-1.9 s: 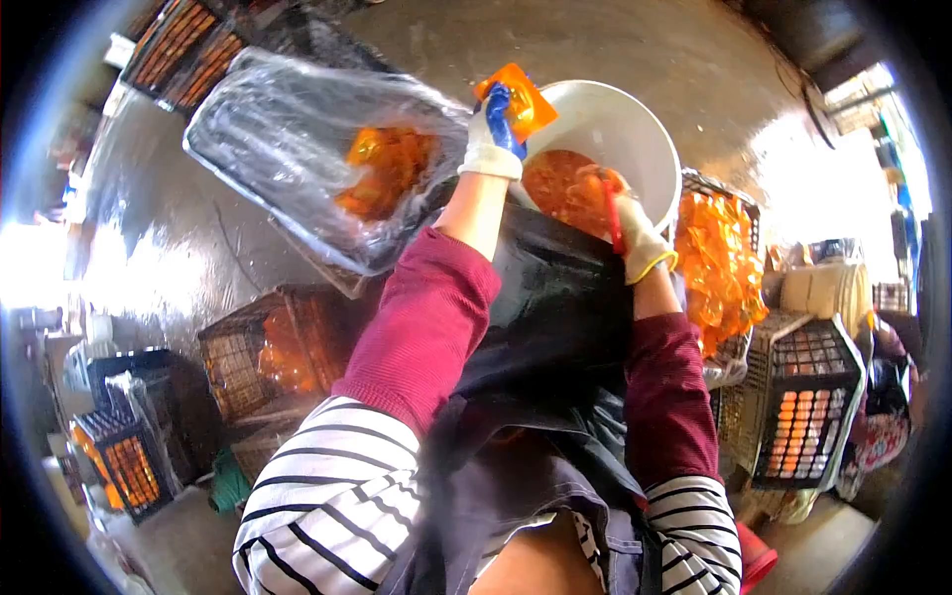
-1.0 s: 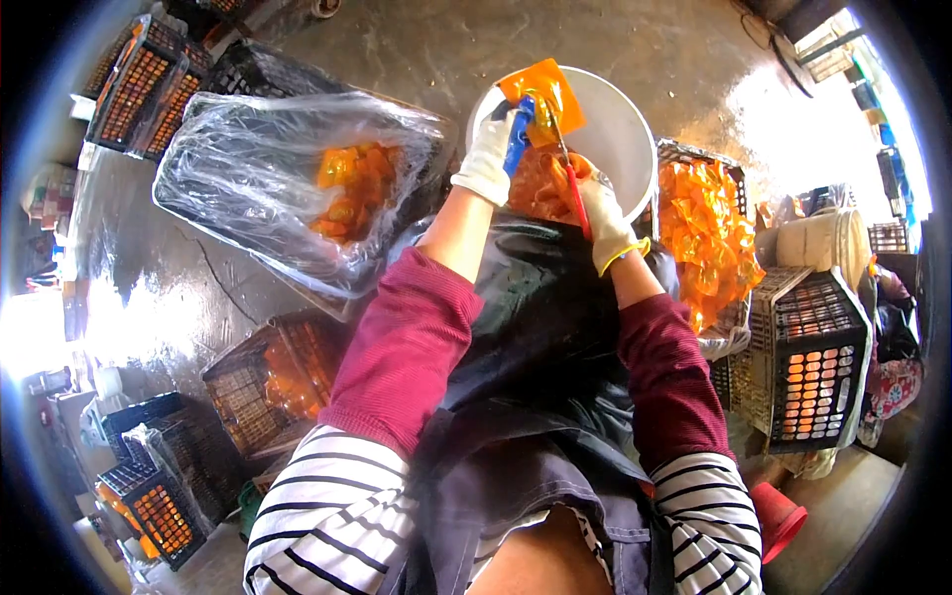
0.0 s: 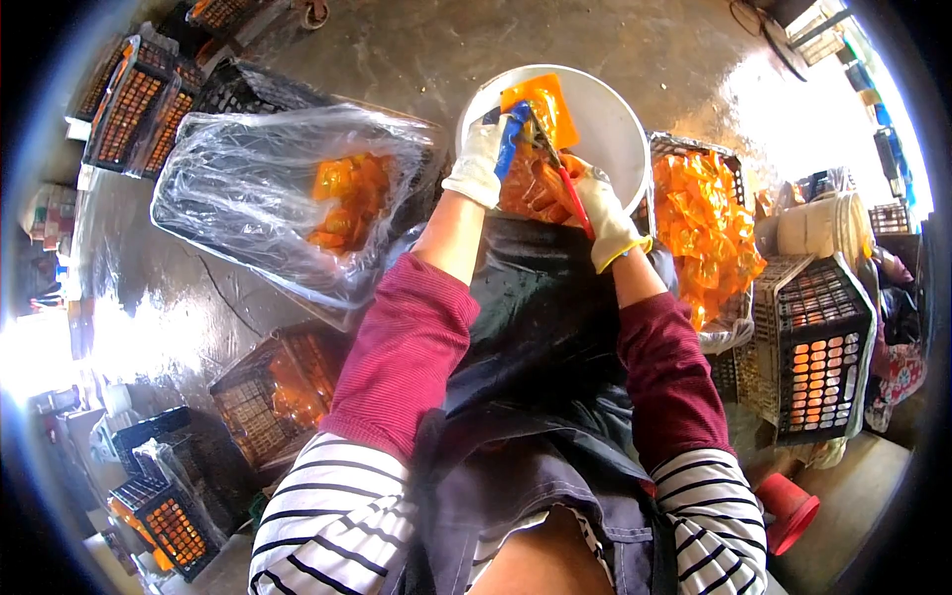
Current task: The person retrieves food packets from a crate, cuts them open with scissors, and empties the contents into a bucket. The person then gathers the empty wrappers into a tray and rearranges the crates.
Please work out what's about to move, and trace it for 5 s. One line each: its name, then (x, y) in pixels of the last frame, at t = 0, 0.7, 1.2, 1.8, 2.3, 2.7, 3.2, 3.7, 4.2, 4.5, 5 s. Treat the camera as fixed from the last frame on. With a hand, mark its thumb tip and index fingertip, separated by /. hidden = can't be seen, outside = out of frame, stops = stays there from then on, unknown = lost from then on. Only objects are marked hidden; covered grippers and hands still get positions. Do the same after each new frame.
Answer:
red-handled scissors: (561, 168) (627, 164) (635, 171) (602, 144) (604, 145) (590, 161) (572, 175) (565, 169) stops
orange food packet: (540, 113) (638, 101) hidden hidden hidden hidden hidden hidden hidden hidden hidden
orange food packet: hidden hidden hidden hidden hidden (311, 190) (482, 102) (521, 112) (530, 113) (533, 113) (537, 126)
left hand: (524, 109)/(521, 108) (490, 108)/(499, 99) (340, 208)/(328, 213) (360, 224)/(358, 222) (373, 237)/(376, 227) (305, 185)/(311, 175) (475, 97)/(482, 87) (492, 94)/(503, 89) (525, 117)/(526, 116) (536, 126)/(531, 117) (529, 143)/(523, 130)
right hand: (544, 172)/(542, 171) (625, 130)/(599, 137) (665, 136)/(617, 120) (620, 111)/(588, 109) (616, 116)/(586, 114) (592, 131)/(567, 132) (553, 174)/(545, 165) (552, 178)/(548, 167) (550, 170)/(551, 162) stops

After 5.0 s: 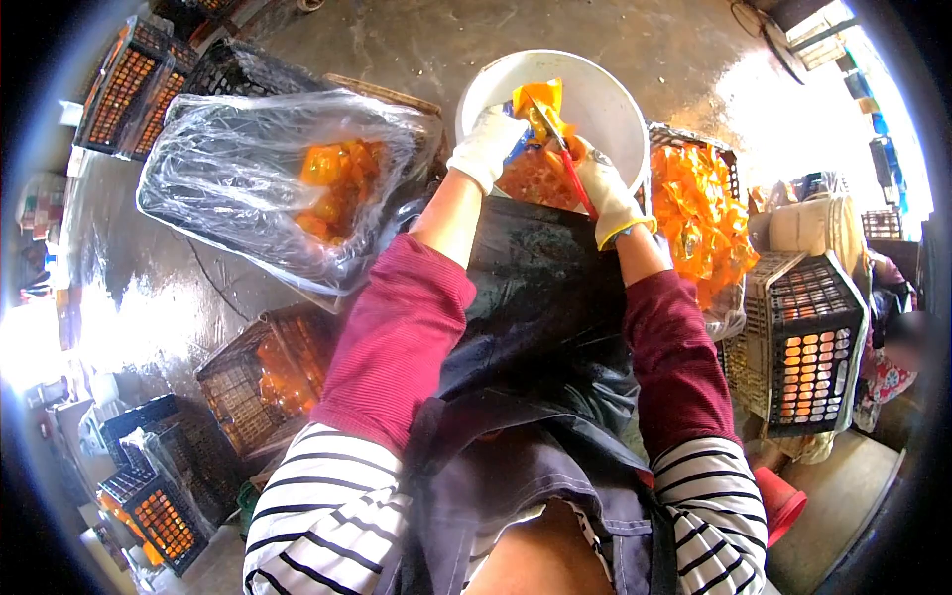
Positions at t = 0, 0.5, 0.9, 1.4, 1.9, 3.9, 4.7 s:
red-handled scissors: (562, 150) (565, 149) (577, 147) (612, 157) (638, 153) (628, 150) (603, 130)
orange food packet: (538, 109) (541, 103) (551, 97) (591, 86) hidden hidden hidden
left hand: (529, 125)/(523, 112) (529, 99)/(523, 95) (553, 111)/(536, 96) (426, 97)/(433, 75) (314, 204)/(293, 173) (212, 40)/(221, 37) (325, 132)/(318, 129)
right hand: (552, 155)/(554, 145) (549, 151)/(547, 146) (572, 143)/(577, 135) (607, 128)/(597, 116) (668, 131)/(623, 108) (648, 124)/(617, 110) (603, 93)/(583, 99)

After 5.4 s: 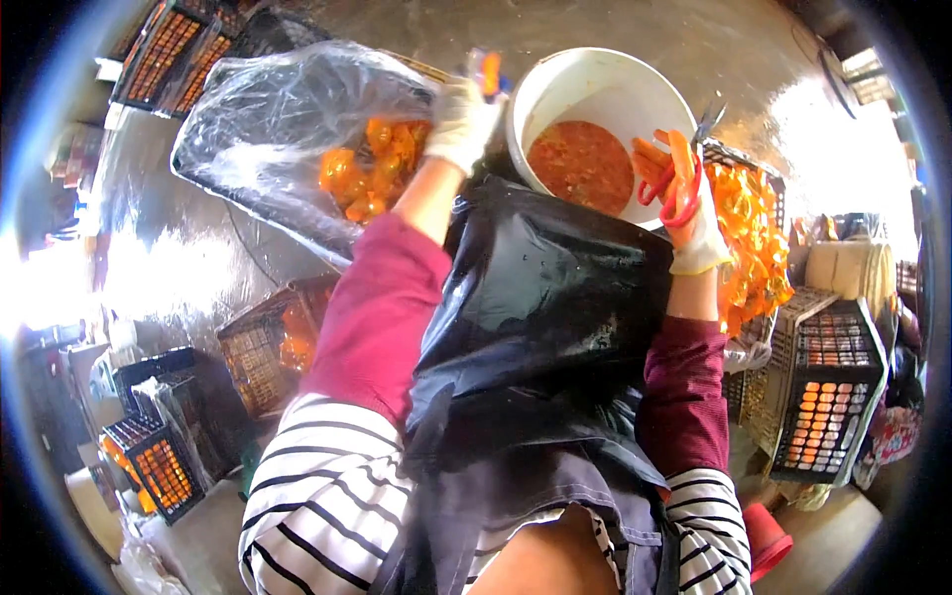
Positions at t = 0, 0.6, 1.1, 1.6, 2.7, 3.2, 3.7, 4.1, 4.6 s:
red-handled scissors: (684, 167) (632, 171) (621, 160) (619, 161) (630, 154) (636, 162) (639, 179) (702, 184) (679, 154)
orange food packet: (488, 73) (536, 62) (577, 90) (589, 99) (610, 97) (617, 97) (608, 92) (754, 168) hidden
left hand: (500, 94)/(473, 65) (528, 47)/(536, 34) (550, 53)/(578, 60) (576, 75)/(587, 69) (597, 89)/(593, 84) (611, 106)/(607, 99) (627, 118)/(609, 82) (354, 126)/(361, 119) (409, 164)/(393, 153)
right hand: (687, 142)/(662, 135) (607, 159)/(605, 152) (605, 162)/(599, 154) (602, 167)/(604, 165) (612, 156)/(610, 150) (618, 152)/(610, 152) (621, 144)/(591, 151) (748, 164)/(706, 137) (708, 129)/(669, 108)

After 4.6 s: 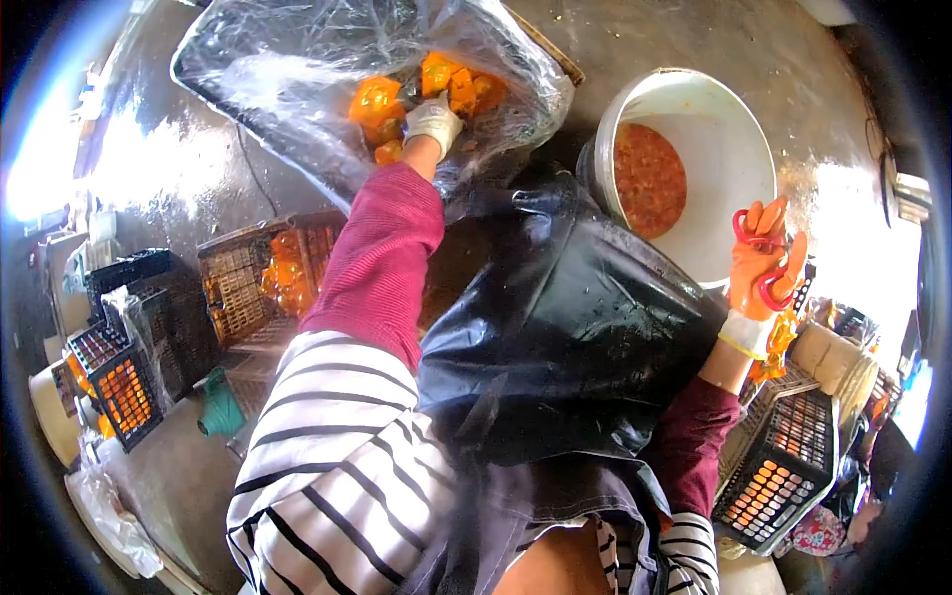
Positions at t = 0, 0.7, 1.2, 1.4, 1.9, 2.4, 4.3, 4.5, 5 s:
red-handled scissors: (771, 250) (703, 248) (702, 225) (695, 213) (699, 215) (717, 231) (767, 280) (760, 271) (781, 270)
orange food packet: hidden (622, 61) (713, 153) (713, 148) (716, 166) (729, 163) hidden hidden hidden
orange food packet: hidden hidden hidden hidden hidden hidden (441, 98) (535, 80) (623, 88)
left hand: (463, 117)/(446, 98) (609, 34)/(624, 23) (718, 112)/(723, 112) (710, 129)/(701, 122) (711, 166)/(702, 153) (732, 158)/(725, 144) (421, 84)/(440, 78) (530, 92)/(533, 66) (626, 103)/(623, 77)
right hand: (806, 244)/(782, 202) (693, 215)/(686, 195) (685, 221)/(680, 208) (679, 202)/(680, 185) (686, 212)/(687, 202) (706, 212)/(696, 202) (804, 277)/(789, 242) (799, 267)/(781, 233) (812, 266)/(793, 227)

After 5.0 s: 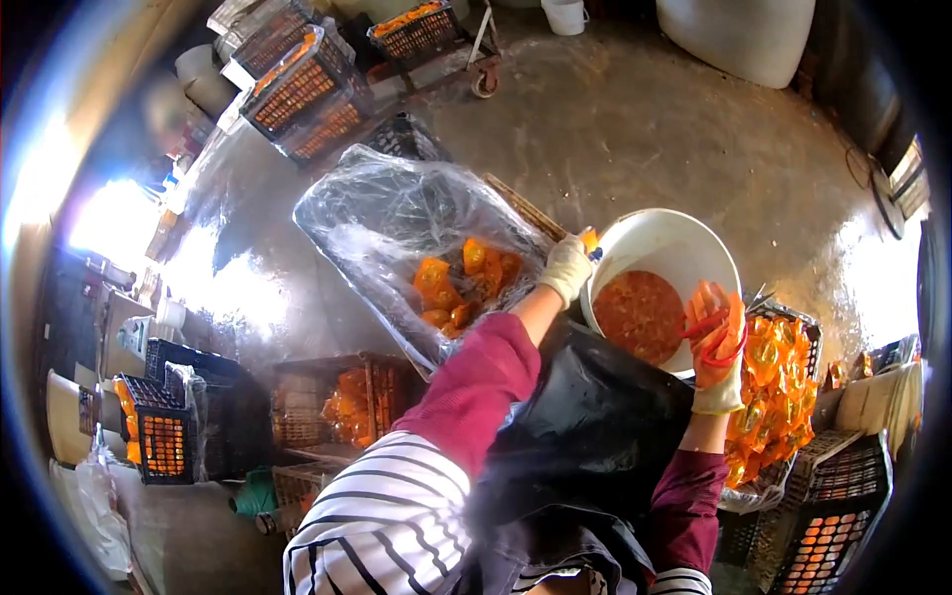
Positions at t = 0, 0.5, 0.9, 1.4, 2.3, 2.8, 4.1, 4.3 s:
red-handled scissors: (721, 323) (670, 321) (661, 316) (668, 311) (666, 325) (662, 315) (702, 314) (695, 303)
orange food packet: (589, 241) (623, 233) (646, 258) (654, 262) (644, 270) (646, 259) hidden hidden
left hand: (593, 251)/(589, 233) (603, 216)/(615, 213) (630, 237)/(636, 238) (640, 269)/(644, 256) (628, 259)/(623, 249) (646, 255)/(650, 245) (481, 261)/(456, 246) (491, 249)/(470, 250)
right hand: (743, 304)/(723, 286) (651, 317)/(655, 307) (647, 312)/(643, 304) (658, 309)/(663, 299) (667, 319)/(666, 304) (657, 321)/(658, 310) (730, 290)/(702, 273) (713, 276)/(690, 267)

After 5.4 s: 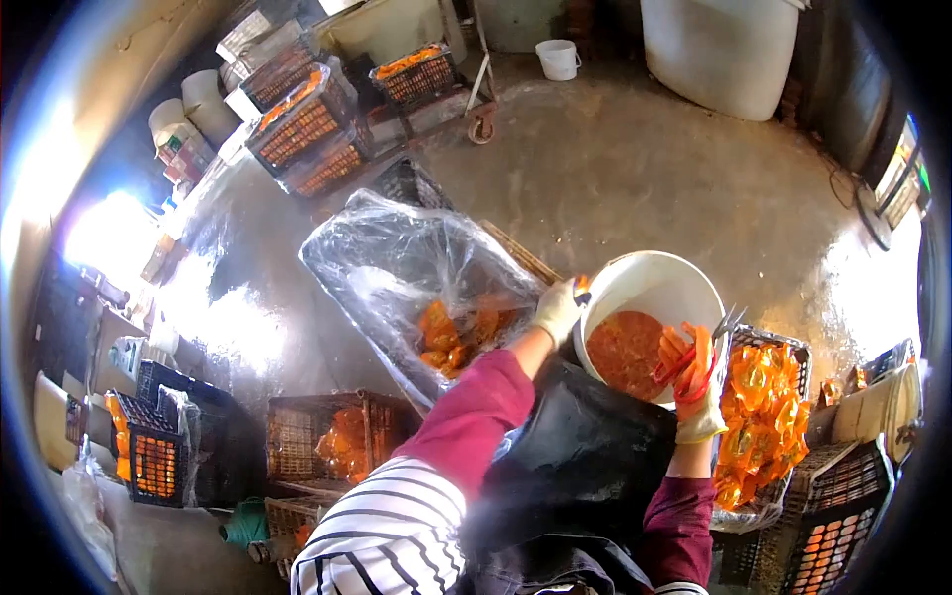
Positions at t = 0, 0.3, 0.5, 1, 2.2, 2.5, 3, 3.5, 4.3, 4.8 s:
red-handled scissors: (699, 351) (688, 344) (683, 345) (686, 319) (665, 343) (659, 340) (654, 346) (670, 336) stops
orange food packet: (580, 284) (570, 276) (589, 279) (600, 242) (585, 241) (587, 260) (642, 290) (669, 285) (650, 306) (665, 300)
left hand: (579, 290)/(567, 276) (573, 280)/(566, 266) (588, 284)/(578, 266) (597, 247)/(590, 243) (598, 258)/(582, 234) (590, 261)/(582, 259) (635, 266)/(632, 272) (638, 290)/(643, 279) (637, 293)/(630, 285) (653, 280)/(658, 278)
right hand: (704, 336)/(687, 326) (691, 336)/(669, 325) (686, 338)/(663, 328) (694, 317)/(679, 305) (654, 343)/(655, 337) (648, 342)/(649, 336) (645, 345)/(645, 335) (661, 332)/(664, 323) (654, 340)/(660, 335) (654, 343)/(654, 336)

